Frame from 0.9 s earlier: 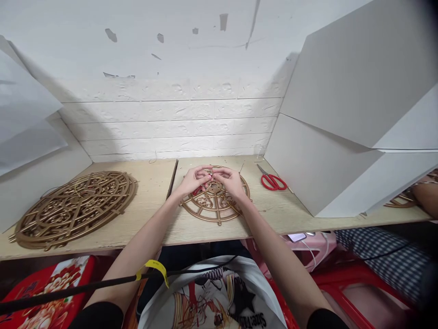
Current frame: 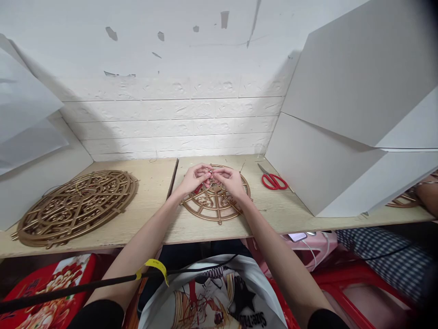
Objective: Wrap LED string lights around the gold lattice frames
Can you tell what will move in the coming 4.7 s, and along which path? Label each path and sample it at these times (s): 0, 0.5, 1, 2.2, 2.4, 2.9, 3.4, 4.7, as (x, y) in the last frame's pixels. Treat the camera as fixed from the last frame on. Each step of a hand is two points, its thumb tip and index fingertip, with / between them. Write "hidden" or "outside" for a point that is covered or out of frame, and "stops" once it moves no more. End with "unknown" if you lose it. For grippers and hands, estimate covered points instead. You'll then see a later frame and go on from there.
red battery: (207, 180) (205, 181) (199, 184) (200, 180) (200, 181) stops
thin LED string light wire: (212, 175) (212, 175) (212, 179) (204, 191) (204, 190) (205, 190) (205, 190) (227, 174)
left hand: (213, 175)/(213, 170) (214, 175)/(213, 172) (208, 169)/(204, 167) (198, 169)/(196, 168) (200, 169)/(197, 169) (200, 170)/(196, 169) (201, 170)/(197, 169) (204, 169)/(203, 169)
right hand: (213, 174)/(212, 173) (213, 175)/(212, 173) (213, 178)/(214, 182) (201, 195)/(203, 197) (201, 193)/(204, 196) (205, 193)/(203, 187) (206, 194)/(202, 191) (239, 166)/(239, 173)

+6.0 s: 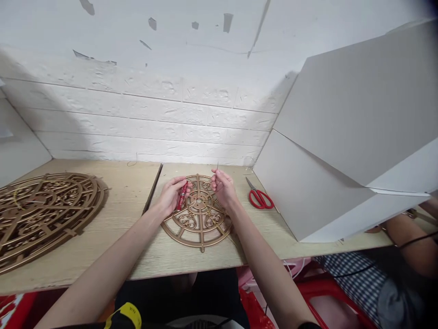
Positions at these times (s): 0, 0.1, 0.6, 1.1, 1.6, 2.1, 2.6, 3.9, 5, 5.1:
red battery: (182, 196) (181, 194) (182, 183) (193, 186) (194, 189) (186, 204) (181, 197) stops
thin LED string light wire: (215, 180) (213, 180) (209, 178) (197, 184) (198, 186) (198, 186) (203, 182) (200, 202) stops
left hand: (188, 182)/(187, 178) (186, 180)/(184, 174) (187, 180)/(184, 175) (194, 186)/(193, 174) (197, 187)/(197, 181) (197, 188)/(198, 184) (187, 178)/(184, 176) (181, 177)/(177, 176) stops
right hand: (216, 172)/(213, 170) (215, 172)/(211, 170) (215, 173)/(213, 173) (197, 184)/(196, 183) (198, 185)/(197, 185) (199, 185)/(196, 186) (207, 182)/(202, 183) (204, 206)/(199, 206) stops

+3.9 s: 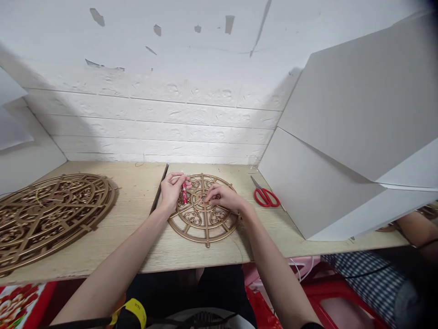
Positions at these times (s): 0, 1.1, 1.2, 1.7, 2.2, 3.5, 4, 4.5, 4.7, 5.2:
thin LED string light wire: (206, 200) (204, 201) (205, 201) (204, 198) (200, 194) (228, 181) (195, 193) (189, 194) (189, 196) (189, 200)
right hand: (209, 204)/(205, 204) (208, 204)/(203, 204) (207, 205)/(203, 204) (205, 198)/(204, 200) (200, 192)/(200, 192) (249, 164)/(250, 164) (197, 192)/(196, 192) (189, 199)/(190, 194) (189, 199)/(188, 194) (191, 202)/(187, 198)

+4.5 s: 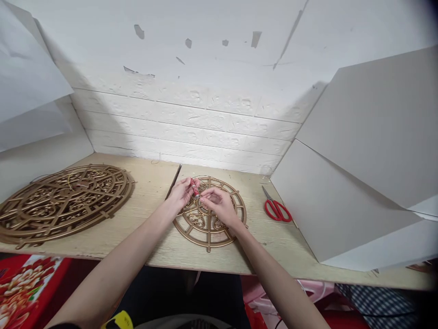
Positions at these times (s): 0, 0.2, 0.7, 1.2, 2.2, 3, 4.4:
thin LED string light wire: (200, 196) (199, 197) (199, 201) (199, 201) (228, 184) (202, 201) (200, 204)
right hand: (200, 200)/(201, 196) (199, 200)/(199, 195) (200, 203)/(198, 199) (200, 203)/(198, 202) (233, 179)/(234, 179) (202, 201)/(203, 200) (199, 206)/(195, 203)

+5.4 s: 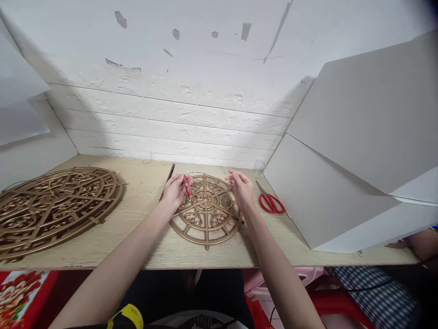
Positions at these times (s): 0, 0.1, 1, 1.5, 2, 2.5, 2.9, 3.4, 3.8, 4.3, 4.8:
thin LED string light wire: (226, 186) (230, 187) (211, 190) (200, 198) (194, 202) (194, 200) (195, 199) (196, 200) (195, 202) (214, 189) (199, 200)
right hand: (232, 171)/(230, 171) (245, 170)/(244, 168) (214, 191)/(211, 189) (200, 201)/(199, 201) (195, 204)/(193, 204) (195, 200)/(196, 204) (197, 200)/(197, 204) (197, 202)/(199, 208) (195, 203)/(198, 211) (218, 183)/(213, 185) (201, 203)/(199, 205)

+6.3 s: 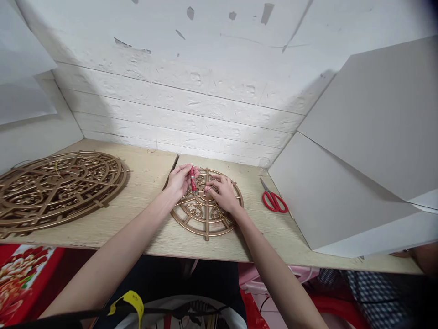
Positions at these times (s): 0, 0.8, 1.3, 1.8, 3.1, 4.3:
thin LED string light wire: (205, 189) (212, 185) (225, 180) (205, 190) (198, 194) (199, 188)
right hand: (206, 188)/(204, 186) (212, 187)/(212, 187) (234, 172)/(232, 171) (209, 189)/(205, 181) (199, 199)/(196, 194) (202, 191)/(199, 187)

